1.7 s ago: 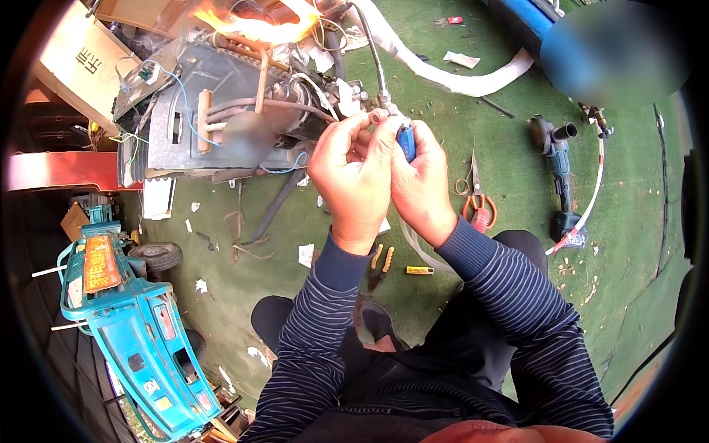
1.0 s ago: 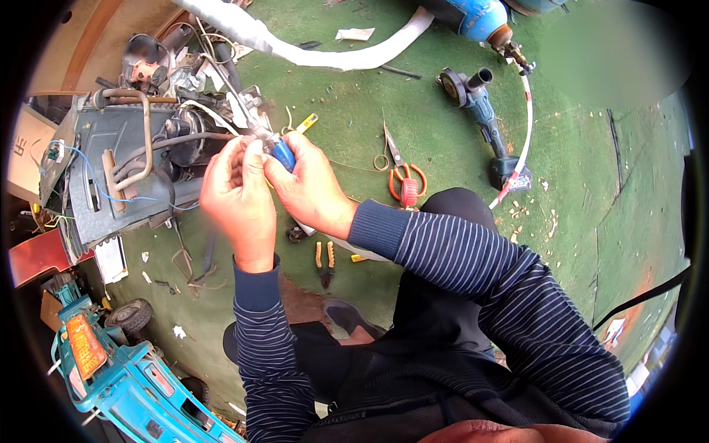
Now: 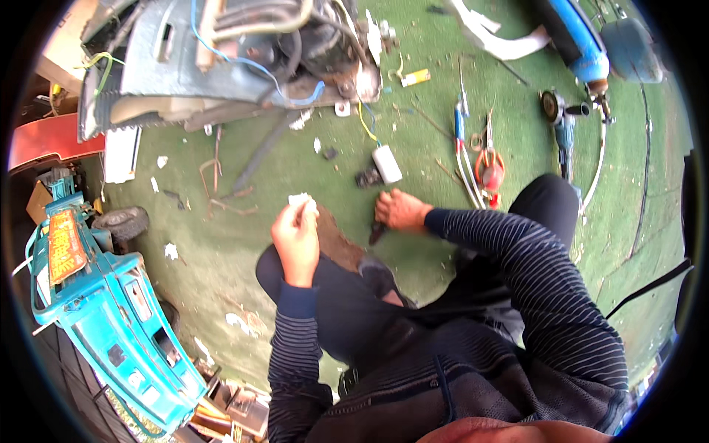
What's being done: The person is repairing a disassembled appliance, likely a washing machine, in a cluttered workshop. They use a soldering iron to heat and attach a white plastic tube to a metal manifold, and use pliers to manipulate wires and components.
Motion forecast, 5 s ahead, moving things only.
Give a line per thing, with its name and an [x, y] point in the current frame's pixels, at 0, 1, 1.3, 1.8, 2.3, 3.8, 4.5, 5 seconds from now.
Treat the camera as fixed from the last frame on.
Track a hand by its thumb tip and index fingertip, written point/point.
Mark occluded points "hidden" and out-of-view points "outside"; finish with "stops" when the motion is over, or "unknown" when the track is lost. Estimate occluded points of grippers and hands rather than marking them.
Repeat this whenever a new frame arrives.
yellow-handled pliers: [379, 227] [375, 5] [358, 2] [350, 9] outside outside outside outside
left hand: [311, 207]/[308, 198] [429, 259]/[428, 227] [414, 284]/[413, 243] [435, 296]/[432, 245] [429, 300]/[428, 252] [432, 322]/[428, 300] [431, 323]/[426, 304] [411, 319]/[411, 311]
right hand: [387, 216]/[385, 211] [389, 23]/[388, 17] [382, 14]/outside [379, 16]/outside outside outside outside outside

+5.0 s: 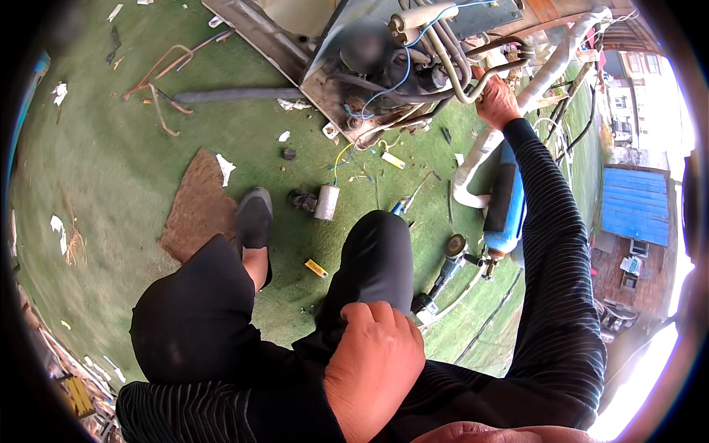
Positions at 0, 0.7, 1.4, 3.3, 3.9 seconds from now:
yellow-handled pliers: [476, 93] [456, 109] [450, 90] [438, 98] [440, 97]
left hand: [388, 348]/[383, 342] [373, 327]/[381, 304] [376, 330]/[396, 290] [390, 336]/[411, 296] [395, 339]/[418, 296]
right hand: [481, 95]/[471, 69] [460, 120]/[465, 100] [447, 107]/[453, 89] [434, 115]/[443, 102] [434, 109]/[446, 94]

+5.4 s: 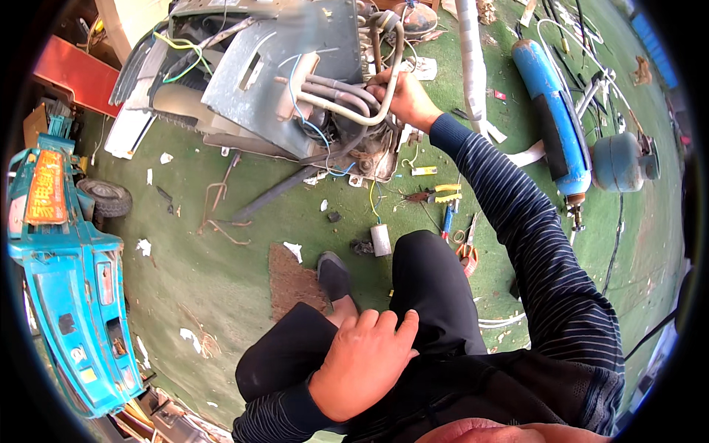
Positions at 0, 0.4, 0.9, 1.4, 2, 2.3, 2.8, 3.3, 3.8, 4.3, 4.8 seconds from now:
yellow-handled pliers: [434, 195] [434, 195] [426, 197] [447, 103] [426, 98] [435, 114] [447, 129] [450, 123] [425, 103] [423, 104] [410, 99]
left hand: [409, 352]/[413, 317] [398, 349]/[410, 324] [396, 356]/[405, 327] [398, 294]/[396, 278] [422, 274]/[423, 264] [348, 202]/[337, 205] [315, 86]/[292, 57] [321, 67]/[321, 61] [313, 70]/[309, 60] [262, 119]/[274, 130] [300, 96]/[297, 131]
right hand: [370, 93]/[369, 87] [391, 90]/[386, 83] [444, 205]/[444, 187] [458, 129]/[464, 132] [444, 123]/[441, 126] [444, 142]/[439, 144] [449, 156]/[447, 155] [451, 150]/[452, 161] [431, 128]/[437, 119] [428, 128]/[431, 120] [429, 121]/[427, 92]

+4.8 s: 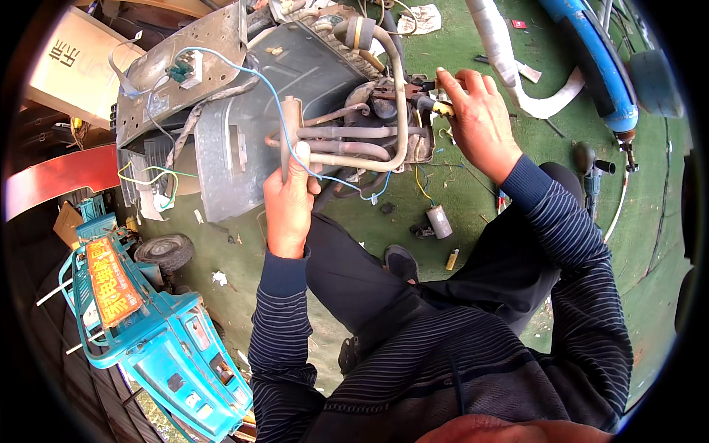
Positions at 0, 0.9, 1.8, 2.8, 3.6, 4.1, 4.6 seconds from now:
yellow-handled pliers: [427, 101] [419, 108] [425, 87] [422, 89] [421, 80] [420, 86] [419, 78]
left hand: [300, 147]/[315, 177] [308, 140]/[318, 169] [316, 140]/[318, 163] [306, 140]/[319, 165] stops
right hand: [455, 106]/[443, 72] [459, 127]/[436, 82] [464, 78]/[427, 56] [462, 77]/[430, 59] [449, 62]/[407, 44] [460, 73]/[418, 46] [459, 58]/[426, 44]

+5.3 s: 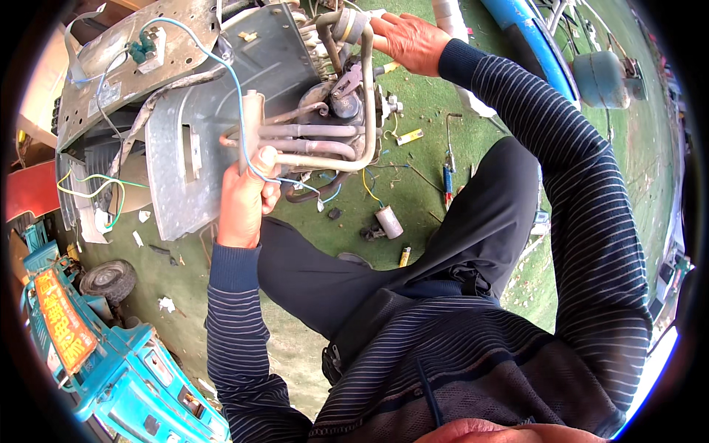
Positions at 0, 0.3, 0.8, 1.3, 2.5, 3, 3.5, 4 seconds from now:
yellow-handled pliers: [376, 70] [418, 126] [425, 173] stops
left hand: [265, 146]/[274, 166] [271, 145]/[276, 168] [265, 143]/[275, 162] [267, 144]/[284, 156] [269, 147]/[276, 167] [269, 145]/[278, 164] [263, 148]/[270, 162] [253, 153]/[265, 156]
right hand: [395, 46]/[366, 37] [441, 145]/[436, 121] [354, 97]/[359, 88] [344, 98]/[341, 87] [359, 97]/[331, 86] [346, 95]/[336, 88] [341, 101]/[349, 93] [342, 97]/[343, 88]

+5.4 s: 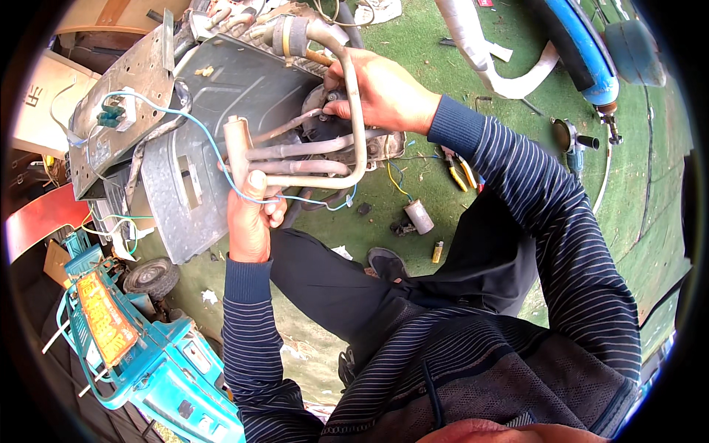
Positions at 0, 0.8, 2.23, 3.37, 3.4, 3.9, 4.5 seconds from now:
dark plastic compressor terminal cap: [336, 106] [336, 106] [336, 106] [336, 106] [336, 106] [341, 105] [364, 72]
right hand: [339, 107]/[330, 88] [341, 103]/[337, 90] [337, 99]/[333, 87] [365, 120]/[354, 73] [366, 120]/[353, 72] [355, 124]/[328, 85] [363, 102]/[337, 56]

